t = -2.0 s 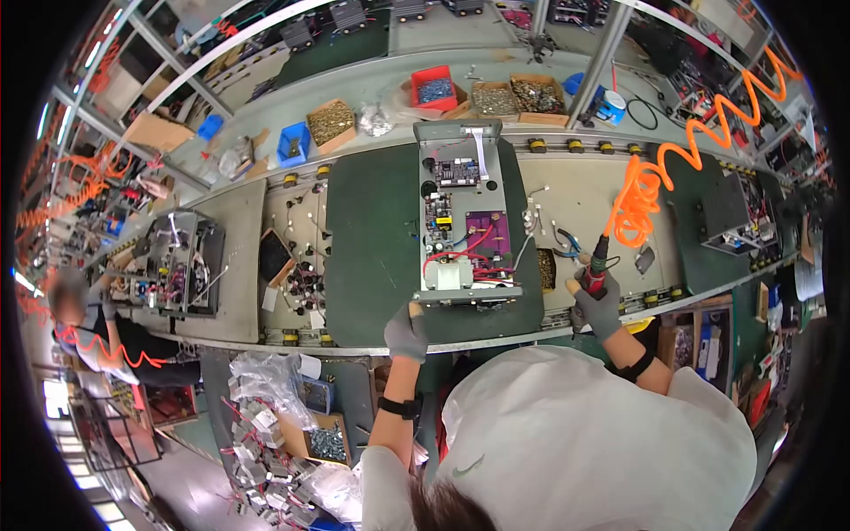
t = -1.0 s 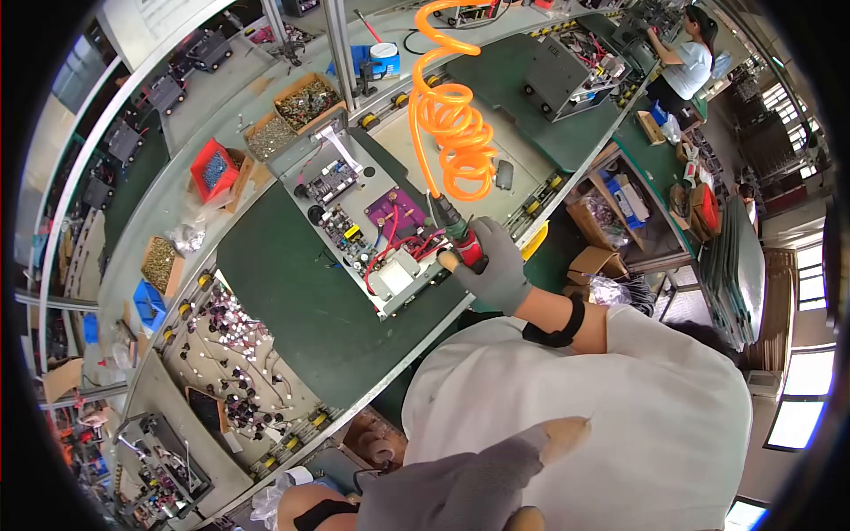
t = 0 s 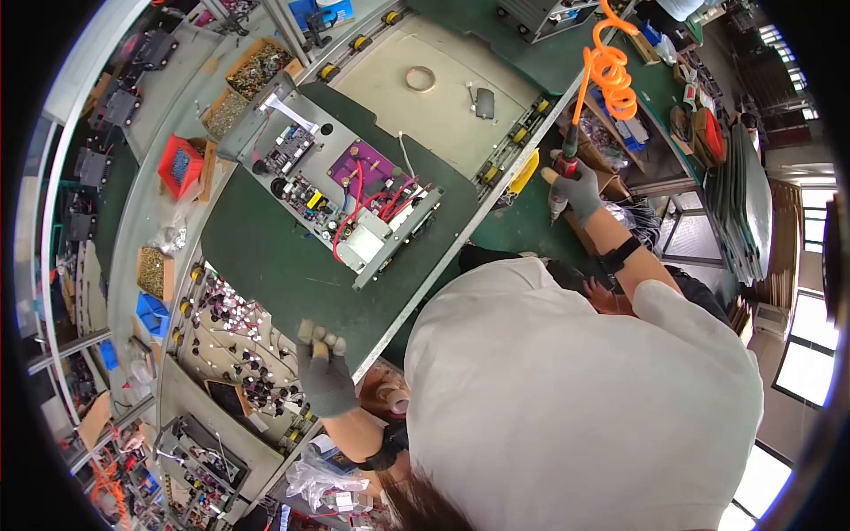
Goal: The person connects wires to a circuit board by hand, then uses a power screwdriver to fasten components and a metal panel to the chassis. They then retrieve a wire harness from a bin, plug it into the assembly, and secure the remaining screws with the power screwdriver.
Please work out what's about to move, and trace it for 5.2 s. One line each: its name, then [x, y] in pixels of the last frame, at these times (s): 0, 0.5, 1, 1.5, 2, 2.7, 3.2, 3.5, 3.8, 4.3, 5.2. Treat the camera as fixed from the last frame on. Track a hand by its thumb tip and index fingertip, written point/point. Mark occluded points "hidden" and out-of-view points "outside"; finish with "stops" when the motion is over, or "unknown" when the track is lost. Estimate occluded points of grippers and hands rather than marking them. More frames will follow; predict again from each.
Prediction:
red power screwdriver: [566, 166] [528, 193] [519, 199] hidden hidden hidden [510, 209] stops
metal chassis with circuit boards: [335, 183] [335, 183] [335, 183] [335, 183] [315, 179] [324, 178] [332, 168] [370, 121] [416, 83] [490, 62] [477, 51]
green work pallet: [325, 223] [325, 223] [325, 223] [325, 223] [320, 234] [328, 236] [338, 210] [360, 169] [373, 156] [415, 131] [391, 139]
left hand: [319, 342]/[309, 319] [326, 328]/[325, 310] [329, 339]/[324, 327] [334, 346]/[330, 336] [338, 359]/[335, 348] [322, 356]/[318, 357] [311, 324]/[308, 326] [341, 279]/[339, 276] [348, 270]/[351, 270] [343, 309]/[345, 306] [295, 305]/[290, 301]
right hand: [547, 172]/[554, 155] [517, 202]/[520, 191] [514, 211]/[521, 207] [356, 259]/[333, 249] [347, 268]/[338, 253] [352, 269]/[347, 253] [353, 262]/[354, 250] [398, 195]/[403, 181] [475, 119]/[466, 103] [534, 57]/[547, 44] [539, 57]/[538, 48]

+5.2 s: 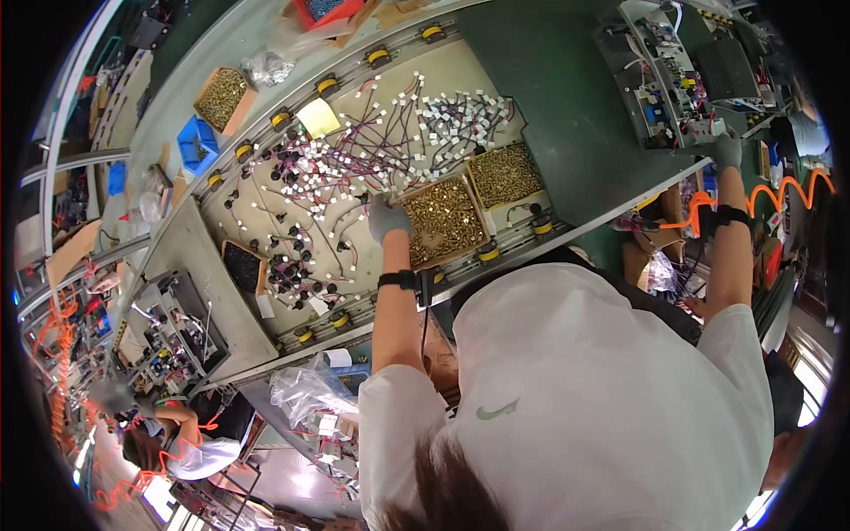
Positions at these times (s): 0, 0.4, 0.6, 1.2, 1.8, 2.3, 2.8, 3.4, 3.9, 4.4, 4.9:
left hand: [393, 203]/[387, 196] [357, 212]/[343, 212] [353, 225]/[342, 214] [358, 243]/[343, 243] [330, 238]/[324, 231] [437, 163]/[437, 152] [399, 172]/[397, 165] [338, 212]/[329, 205] [372, 196]/[360, 196] [312, 203]/[302, 203] [357, 171]/[350, 177]

